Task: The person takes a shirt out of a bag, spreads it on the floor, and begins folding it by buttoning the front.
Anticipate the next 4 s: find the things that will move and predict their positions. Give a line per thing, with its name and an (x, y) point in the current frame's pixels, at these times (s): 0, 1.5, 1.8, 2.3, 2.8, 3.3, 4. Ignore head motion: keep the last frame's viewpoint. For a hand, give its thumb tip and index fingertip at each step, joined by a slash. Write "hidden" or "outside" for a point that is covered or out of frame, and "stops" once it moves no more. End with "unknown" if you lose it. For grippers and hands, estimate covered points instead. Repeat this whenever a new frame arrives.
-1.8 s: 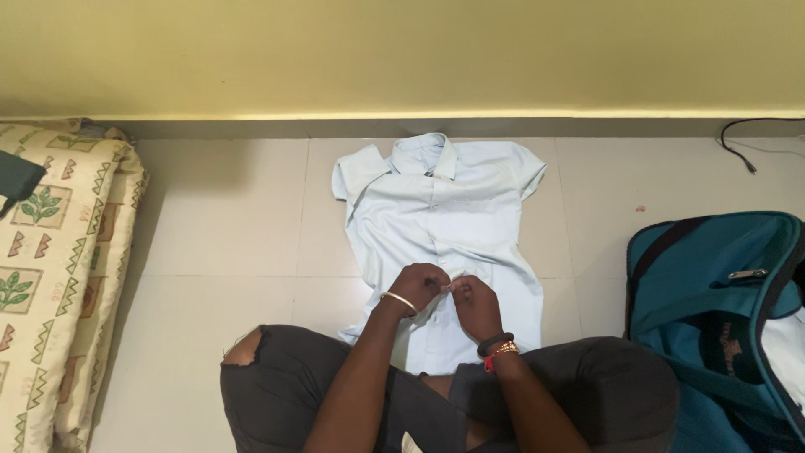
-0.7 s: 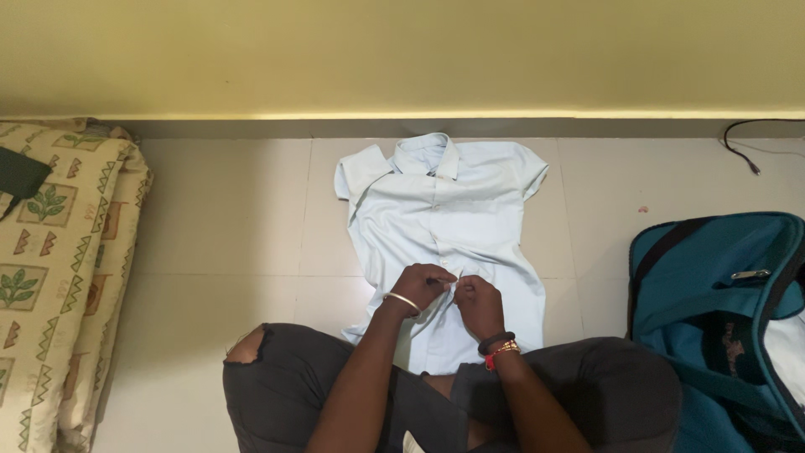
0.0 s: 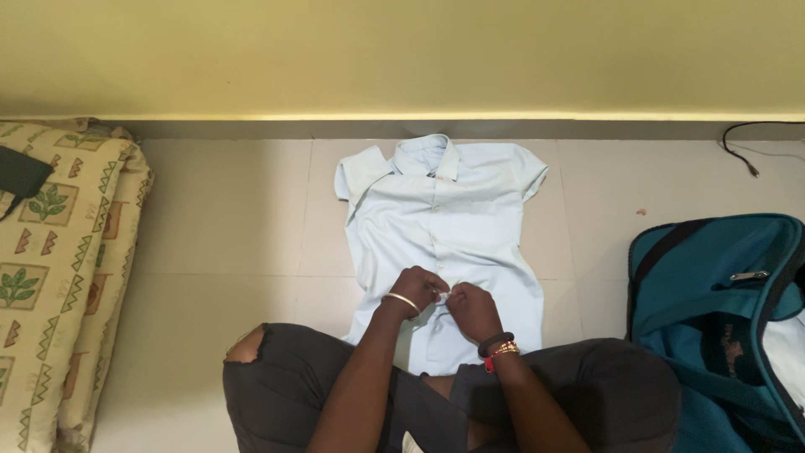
left hand: (435, 297)/(444, 291) (440, 305)/(431, 305) (444, 305)/(433, 306) (441, 303)/(434, 303) (439, 303)/(434, 304) (435, 302)/(432, 306) (435, 300)/(427, 302)
right hand: (451, 297)/(452, 295) (449, 317)/(447, 321) (446, 302)/(449, 297) (445, 300)/(450, 300) (444, 303)/(450, 309) (445, 305)/(448, 305) (442, 306)/(438, 307)

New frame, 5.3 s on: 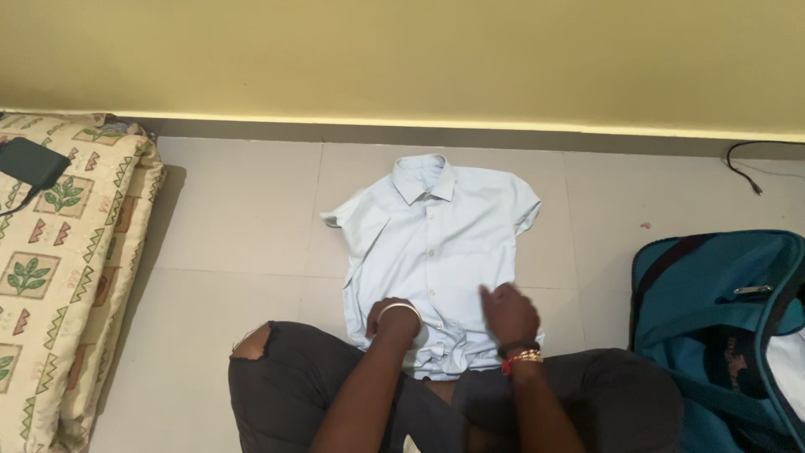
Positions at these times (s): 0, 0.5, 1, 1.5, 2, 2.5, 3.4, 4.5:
left hand: (405, 333)/(399, 328) (418, 317)/(408, 266) (417, 316)/(418, 267) (419, 319)/(432, 280) (411, 309)/(406, 292) (440, 311)/(424, 302) (438, 308)/(431, 308) (439, 301)/(436, 303)
right hand: (479, 289)/(497, 298) (501, 278)/(514, 272) (512, 282)/(513, 269) (465, 333)/(481, 305) (440, 309)/(445, 301) (444, 312)/(446, 313) (451, 309)/(451, 316) (451, 306)/(451, 302)

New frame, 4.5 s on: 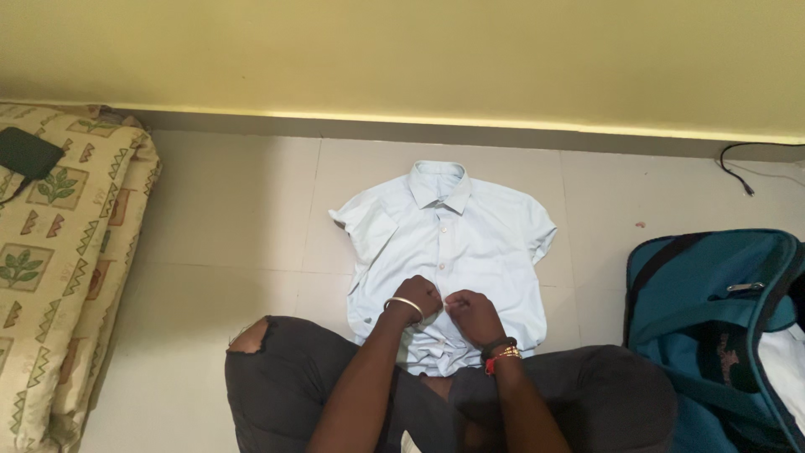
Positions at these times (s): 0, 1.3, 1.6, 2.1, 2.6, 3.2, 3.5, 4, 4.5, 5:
left hand: (438, 301)/(434, 303) (433, 332)/(431, 317) (413, 344)/(414, 326) (431, 334)/(431, 321) (442, 332)/(439, 322) (444, 325)/(433, 311) (446, 324)/(437, 303) (450, 315)/(447, 300) (454, 325)/(435, 284) (429, 293)/(422, 257)
right hand: (449, 306)/(449, 302) (438, 317)/(445, 308) (454, 333)/(457, 316) (440, 329)/(443, 316) (445, 330)/(445, 313) (438, 328)/(446, 317) (441, 323)/(444, 311) (443, 323)/(449, 314) (441, 323)/(456, 322) (458, 286)/(473, 278)

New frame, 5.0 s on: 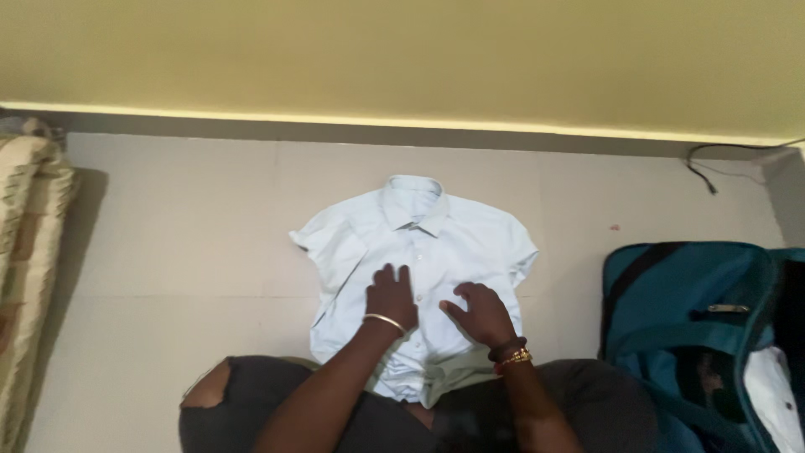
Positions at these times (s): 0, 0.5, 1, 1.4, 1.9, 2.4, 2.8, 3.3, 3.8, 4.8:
left hand: (412, 308)/(403, 269) (413, 321)/(400, 269) (417, 319)/(401, 271) (402, 307)/(390, 260) (349, 283)/(300, 266) (403, 275)/(400, 269) (403, 268)/(403, 265) (389, 250)/(382, 244) (253, 174)/(244, 184) (399, 331)/(387, 320)
right hand: (444, 303)/(459, 291) (511, 256)/(520, 241) (566, 247)/(583, 226) (486, 290)/(501, 262) (430, 329)/(436, 284) (425, 331)/(425, 287) (422, 330)/(424, 288) (416, 334)/(418, 290) (415, 340)/(418, 294) (410, 335)/(418, 292)

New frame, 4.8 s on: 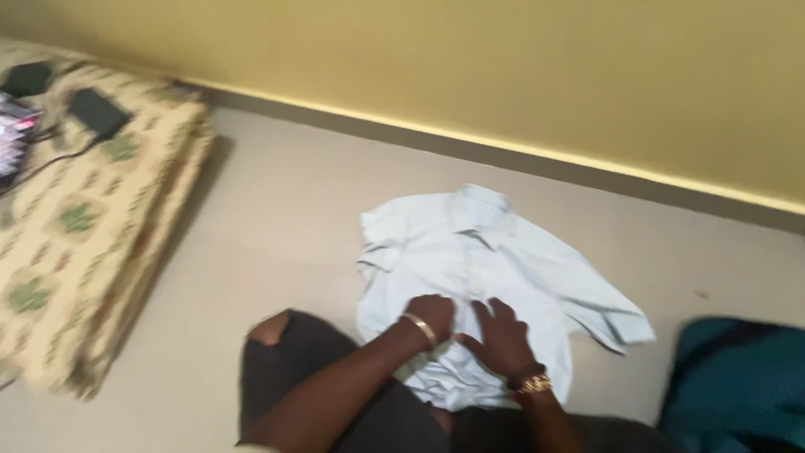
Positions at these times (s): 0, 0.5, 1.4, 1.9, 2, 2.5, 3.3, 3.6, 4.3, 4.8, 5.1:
light blue collared shirt: (465, 298) (477, 297) (478, 306) (475, 306) (475, 305) (477, 306) (483, 312) (484, 312) (484, 312) (480, 310) (478, 306)
left hand: (450, 332)/(442, 319) (462, 350)/(464, 313) (468, 368)/(454, 363) (471, 339)/(457, 324) (470, 332)/(455, 320) (468, 325)/(458, 319) (482, 333)/(465, 328) (481, 334)/(463, 325) (485, 334)/(465, 328) (493, 330)/(466, 323) (490, 324)/(467, 320)
right hand: (460, 339)/(476, 301) (465, 356)/(477, 306) (480, 368)/(482, 323) (475, 337)/(478, 320) (474, 332)/(476, 320) (477, 330)/(482, 318) (483, 330)/(488, 332) (490, 333)/(487, 331) (483, 332)/(488, 331) (486, 327)/(487, 327) (487, 323)/(486, 323)

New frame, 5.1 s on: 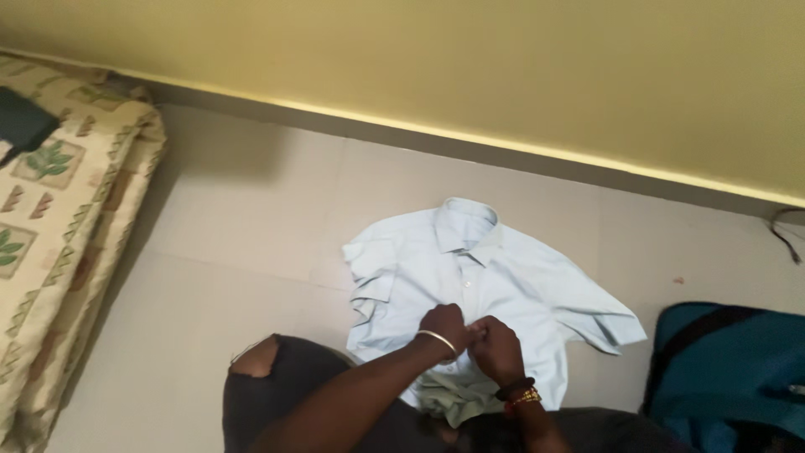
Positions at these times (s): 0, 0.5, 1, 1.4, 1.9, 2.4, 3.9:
left hand: (479, 330)/(455, 327) (460, 318)/(462, 320) (463, 316)/(465, 320) (465, 317)/(468, 319) (474, 326)/(472, 316) (468, 325)/(476, 316) (449, 327)/(425, 283)
right hand: (475, 329)/(474, 329) (477, 325)/(475, 327) (477, 326)/(474, 327) (477, 325)/(474, 325) (474, 327)/(475, 327) (477, 327)/(476, 333) (487, 346)/(518, 323)

